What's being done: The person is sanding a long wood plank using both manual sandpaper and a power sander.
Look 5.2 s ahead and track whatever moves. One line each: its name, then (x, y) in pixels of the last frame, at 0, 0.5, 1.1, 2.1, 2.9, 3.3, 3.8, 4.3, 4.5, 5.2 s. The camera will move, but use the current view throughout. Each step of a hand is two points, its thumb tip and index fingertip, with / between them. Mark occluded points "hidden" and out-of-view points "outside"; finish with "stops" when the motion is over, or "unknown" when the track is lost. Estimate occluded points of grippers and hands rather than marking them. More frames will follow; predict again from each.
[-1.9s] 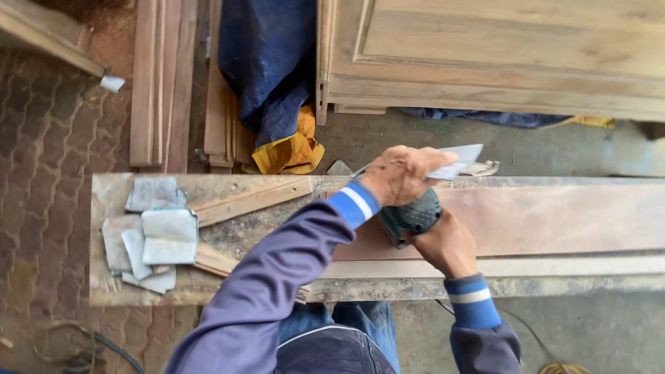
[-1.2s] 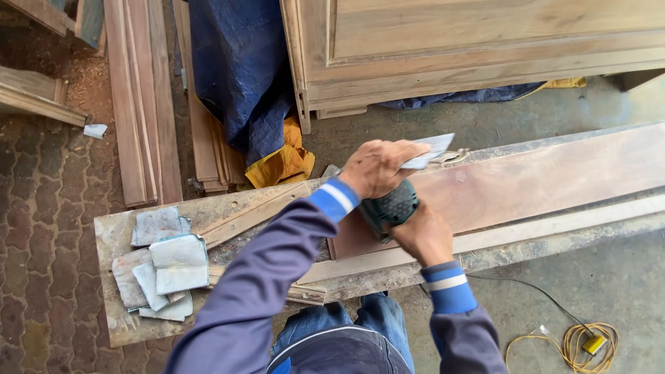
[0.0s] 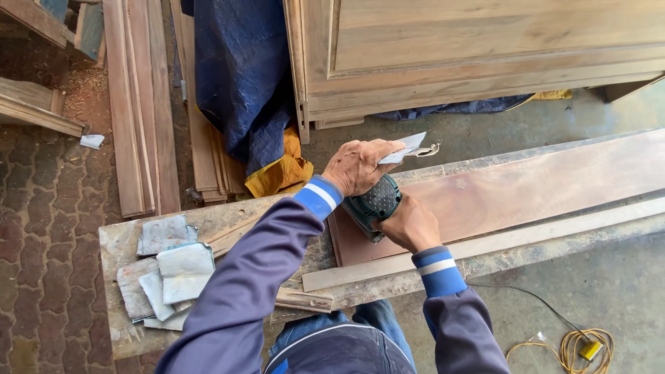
teal power sander: (371, 204) (360, 220) (439, 205) (411, 214) (385, 264) (432, 250) (424, 242) (386, 270) (379, 283) (481, 192)
pale blue-gray sandpaper sheet: (402, 148) (382, 171) (483, 156) (442, 164) (398, 215) (468, 209) (454, 195) (397, 220) (387, 233) (512, 138)
folded brown sandpaper: (423, 151) (403, 175) (506, 161) (464, 169) (422, 220) (494, 217) (479, 201) (421, 226) (412, 238) (537, 141)
left hand: (396, 163)/(401, 144) (379, 187)/(382, 167) (474, 171)/(482, 154) (437, 179)/(440, 161) (400, 231)/(399, 211) (464, 221)/(467, 205) (449, 210)/(452, 190) (396, 239)/(397, 216) (388, 251)/(387, 228) (505, 155)/(508, 138)
right hand: (375, 224)/(393, 208) (365, 244)/(382, 226) (436, 225)/(452, 213) (411, 234)/(427, 220) (384, 283)/(402, 262) (432, 276)/(450, 258) (426, 261)/(442, 246) (386, 286)/(402, 265) (385, 295)/(396, 271) (482, 212)/(492, 193)

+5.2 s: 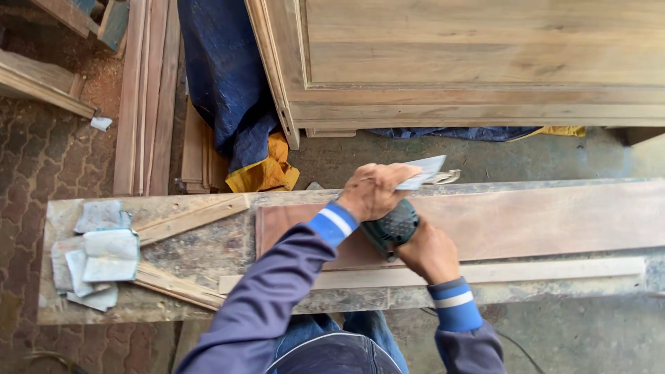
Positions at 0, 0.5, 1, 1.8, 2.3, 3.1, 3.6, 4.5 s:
teal power sander: (390, 223) (453, 205) (374, 218) (290, 219) (388, 248) (341, 276) (309, 282) (587, 248)
pale blue-gray sandpaper sheet: (421, 171) (469, 153) (367, 166) (270, 160) (382, 196) (327, 223) (287, 233) (609, 194)
folded brown sandpaper: (444, 178) (500, 149) (391, 159) (287, 152) (409, 188) (349, 216) (303, 229) (645, 191)
left hand: (412, 188)/(417, 170) (471, 172)/(470, 149) (373, 189)/(362, 162) (277, 176)/(266, 158) (389, 214)/(380, 197) (330, 247)/(320, 223) (296, 250)/(288, 231) (605, 211)/(607, 195)
right hand: (392, 244)/(409, 225) (463, 229)/(475, 217) (388, 238)/(394, 209) (308, 233)/(315, 206) (402, 268)/(399, 229) (355, 293)/(361, 260) (332, 289)/(332, 276) (582, 265)/(588, 240)

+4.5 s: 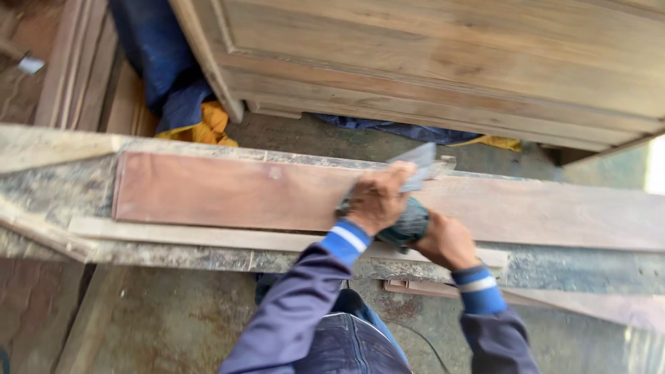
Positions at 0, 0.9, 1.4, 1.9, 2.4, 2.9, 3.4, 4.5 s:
teal power sander: (401, 221) (364, 231) (297, 194) (378, 177) (522, 203) (544, 194) (399, 179) (563, 210)
pale blue-gray sandpaper sheet: (414, 166) (375, 177) (309, 132) (319, 103) (282, 190) (286, 202) (282, 175) (312, 194)
folded brown sandpaper: (442, 166) (403, 176) (333, 129) (334, 94) (307, 186) (313, 199) (297, 170) (323, 191)
left hand: (409, 183)/(411, 166) (375, 200)/(373, 174) (312, 154)/(308, 129) (328, 131)/(318, 113) (293, 212)/(290, 183) (293, 220)/(293, 194) (297, 190)/(285, 173) (326, 211)/(316, 194)
right hand: (402, 241)/(419, 220) (375, 250)/(387, 224) (315, 213)/(330, 186) (393, 207)/(409, 193) (526, 230)/(536, 231) (552, 222)/(560, 219) (419, 203)/(428, 192) (560, 239)/(568, 241)

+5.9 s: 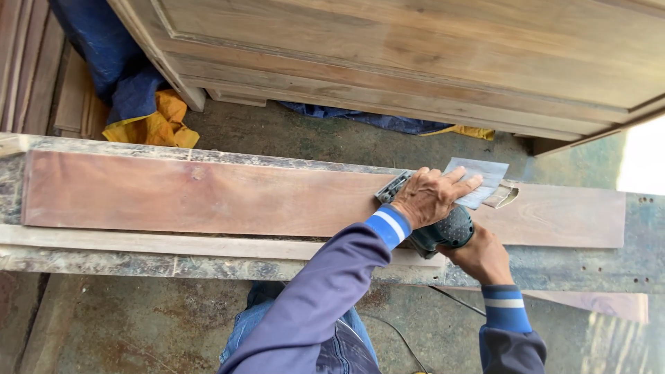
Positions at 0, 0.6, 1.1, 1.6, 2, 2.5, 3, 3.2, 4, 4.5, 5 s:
teal power sander: (439, 225) (444, 225) (354, 238) (378, 228) (455, 227) (478, 233) stops
pale blue-gray sandpaper sheet: (474, 181) (475, 180) (353, 189) (298, 194) (271, 225) (323, 265) (308, 251) (198, 194) (139, 196) stops
folded brown sandpaper: (501, 194) (504, 192) (374, 195) (313, 191) (283, 218) (346, 262) (376, 254) (388, 222) (271, 202) (219, 217) (177, 229)
left hand: (457, 192)/(479, 178) (457, 194)/(479, 175) (346, 211)/(353, 186) (304, 216)/(298, 196) (278, 243)/(273, 223) (342, 277)/(346, 276) (299, 258)/(307, 254) (198, 211)/(203, 186) (136, 217)/(155, 190) stops
right hand: (439, 248)/(456, 236) (444, 247)/(460, 231) (360, 264)/(374, 237) (392, 261)/(407, 235) (463, 263)/(477, 255) (420, 274)/(448, 234) (389, 266)/(394, 258) (388, 233)/(398, 226) (265, 216)/(267, 205) (234, 236)/(230, 213) (185, 238)/(183, 220)

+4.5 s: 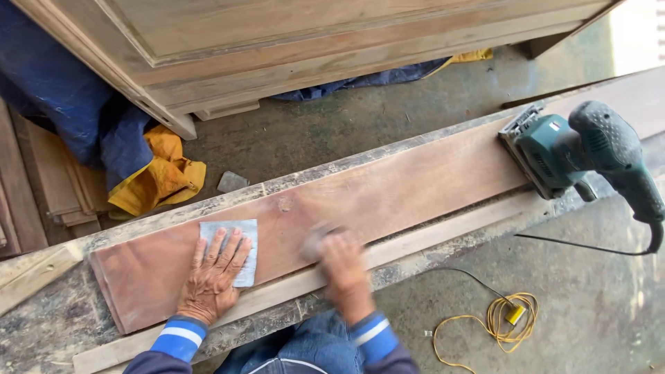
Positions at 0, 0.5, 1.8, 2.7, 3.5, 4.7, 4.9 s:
pale blue-gray sandpaper sheet: (229, 251) (229, 253) (232, 251) (231, 253) (241, 248) (168, 260) (164, 258)
folded brown sandpaper: (323, 242) (297, 271) (361, 170) (377, 177) (302, 236) (206, 300) (350, 238)
left hand: (233, 276)/(248, 239) (237, 277)/(248, 242) (237, 274)/(246, 241) (239, 276)/(244, 243) (249, 273)/(253, 240) (171, 281)/(185, 249) (174, 280)/(183, 248)
right hand: (345, 255)/(335, 233) (306, 277)/(300, 259) (369, 194)/(361, 173) (367, 202)/(369, 186) (314, 258)/(313, 228) (208, 318)/(217, 285) (327, 257)/(335, 238)

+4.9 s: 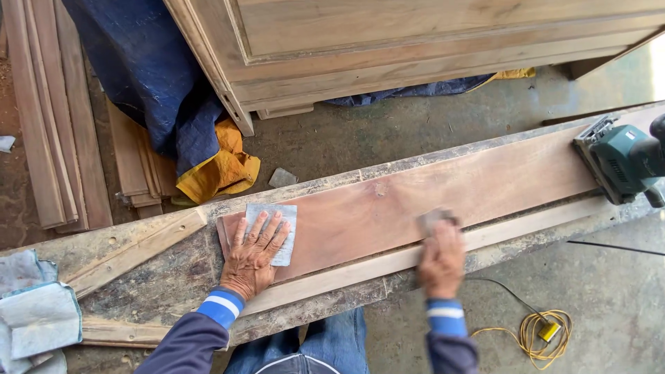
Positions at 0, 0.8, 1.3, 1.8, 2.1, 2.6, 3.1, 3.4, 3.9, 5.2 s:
pale blue-gray sandpaper sheet: (269, 234) (270, 237) (267, 234) (267, 234) (266, 236) (266, 232) (292, 216) (507, 188) (434, 187) (371, 200)
folded brown sandpaper: (437, 223) (373, 203) (407, 169) (421, 161) (339, 213) (312, 237) (528, 186) (556, 174) (561, 176) (532, 155)
left hand: (275, 255)/(288, 224) (273, 256)/(287, 226) (274, 257)/(284, 224) (273, 257)/(283, 225) (270, 258)/(283, 225) (271, 256)/(283, 222) (322, 232)/(306, 200) (506, 211)/(507, 177) (458, 204)/(445, 175) (396, 212)/(377, 184)
right hand: (414, 241)/(420, 224) (351, 224)/(366, 198) (387, 187)/(396, 169) (396, 179)/(402, 164) (341, 226)/(345, 205) (309, 259)/(310, 234) (510, 199)/(524, 184) (538, 192)/(548, 174) (542, 196)/(557, 173) (513, 177)/(513, 157)

